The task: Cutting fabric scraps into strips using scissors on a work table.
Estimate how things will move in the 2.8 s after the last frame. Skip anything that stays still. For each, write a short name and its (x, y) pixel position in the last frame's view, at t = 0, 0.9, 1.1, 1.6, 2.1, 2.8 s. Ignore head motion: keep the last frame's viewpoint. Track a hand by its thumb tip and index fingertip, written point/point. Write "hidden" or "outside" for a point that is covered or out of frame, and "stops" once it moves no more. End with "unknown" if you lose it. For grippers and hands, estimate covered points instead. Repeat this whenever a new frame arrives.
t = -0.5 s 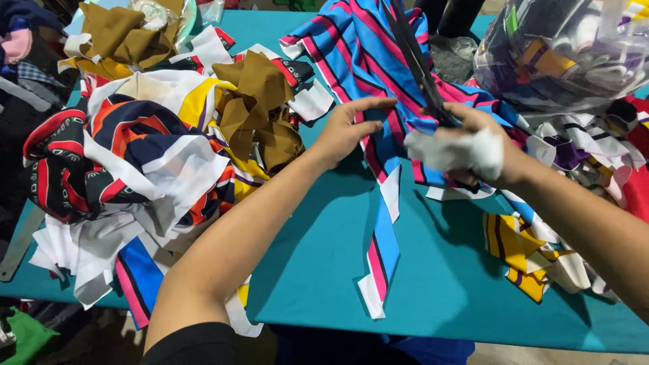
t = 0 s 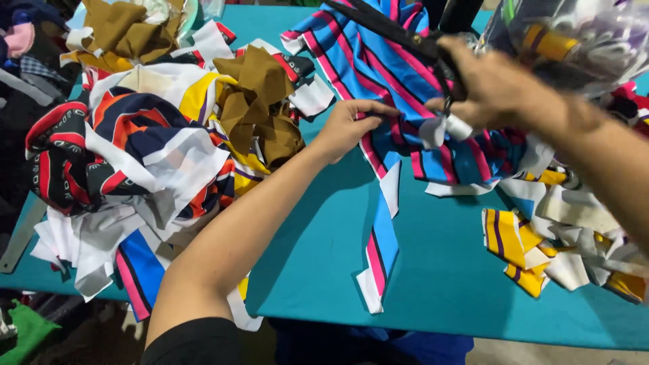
black fabric scissors: (418, 47) (446, 181) (436, 185) (418, 174) (417, 176) (417, 179)
left hand: (382, 120)/(399, 107) (376, 109)/(375, 80) (375, 107)/(374, 77) (381, 109)/(372, 66) (391, 122)/(380, 69) (390, 131)/(378, 74)
right hand: (429, 115)/(437, 55) (476, 218)/(439, 193) (470, 223)/(427, 200) (435, 212)/(411, 185) (448, 224)/(413, 191) (442, 225)/(414, 192)

